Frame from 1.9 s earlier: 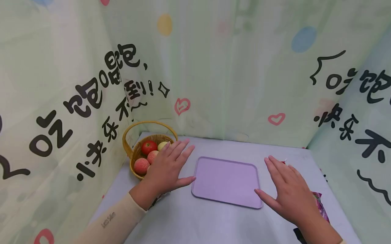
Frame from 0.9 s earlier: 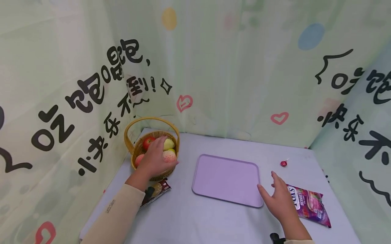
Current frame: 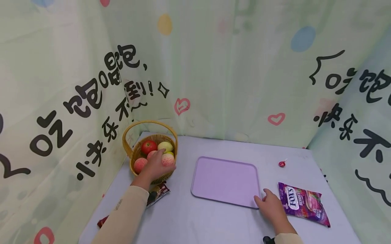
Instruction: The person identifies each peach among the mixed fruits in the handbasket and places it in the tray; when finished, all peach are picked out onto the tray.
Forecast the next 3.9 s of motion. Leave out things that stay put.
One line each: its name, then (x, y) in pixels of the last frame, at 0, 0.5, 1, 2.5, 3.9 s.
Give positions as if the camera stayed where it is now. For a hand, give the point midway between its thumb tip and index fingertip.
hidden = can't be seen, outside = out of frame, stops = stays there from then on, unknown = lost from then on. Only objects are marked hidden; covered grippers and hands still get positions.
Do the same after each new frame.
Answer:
pink speckled peach: (167, 160) (168, 161) (169, 160) (181, 152) (206, 159)
left hand: (177, 156) (179, 158) (178, 158) (192, 150) (215, 158)

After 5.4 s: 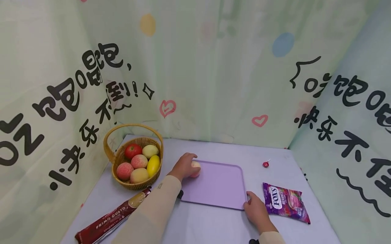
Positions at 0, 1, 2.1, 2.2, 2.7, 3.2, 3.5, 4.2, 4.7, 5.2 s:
left hand: (203, 161) (197, 164) (180, 160) (178, 160) (165, 156) (155, 159) (153, 162) (152, 169) stops

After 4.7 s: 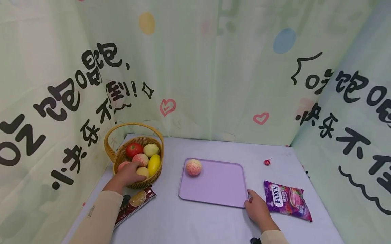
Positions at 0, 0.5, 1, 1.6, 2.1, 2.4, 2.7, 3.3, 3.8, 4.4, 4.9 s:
yellow peach: (142, 173) (141, 174) (139, 172) (140, 169) (147, 165) (153, 164) (163, 166) (177, 174) (190, 176) (203, 172) (213, 167)
left hand: (152, 171) (151, 171) (149, 169) (151, 164) (157, 162) (163, 161) (172, 163) (187, 171) (199, 173) (212, 169) (221, 164)

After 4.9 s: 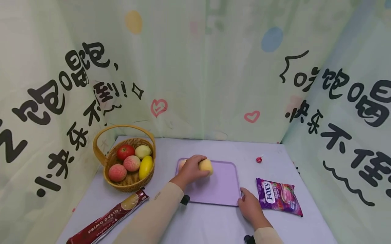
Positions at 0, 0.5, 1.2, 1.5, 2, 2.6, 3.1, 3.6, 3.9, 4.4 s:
left hand: (213, 164) (217, 163) (218, 162) (216, 162) (212, 161) (200, 162) (182, 160) (166, 156) (158, 152) (148, 150)

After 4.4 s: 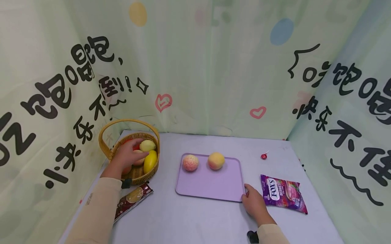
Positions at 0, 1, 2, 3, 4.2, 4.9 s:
pink and cream peach: (138, 159) (139, 157) (139, 158) (138, 156) (140, 149) (143, 148)
left hand: (153, 146) (152, 149) (149, 157) (148, 154) (149, 147) (153, 147)

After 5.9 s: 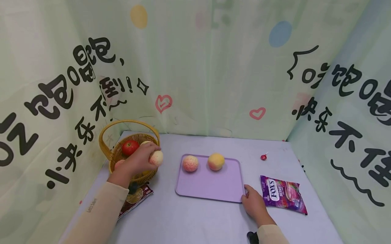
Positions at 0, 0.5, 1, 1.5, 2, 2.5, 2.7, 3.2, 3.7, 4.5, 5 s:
pink and cream peach: (156, 158) (164, 166) (171, 171) (180, 175) (185, 180) (187, 185) stops
left hand: (166, 157) (173, 165) (180, 169) (189, 174) (195, 179) (197, 183) (197, 184) (197, 184) (194, 181) (180, 164) (159, 149)

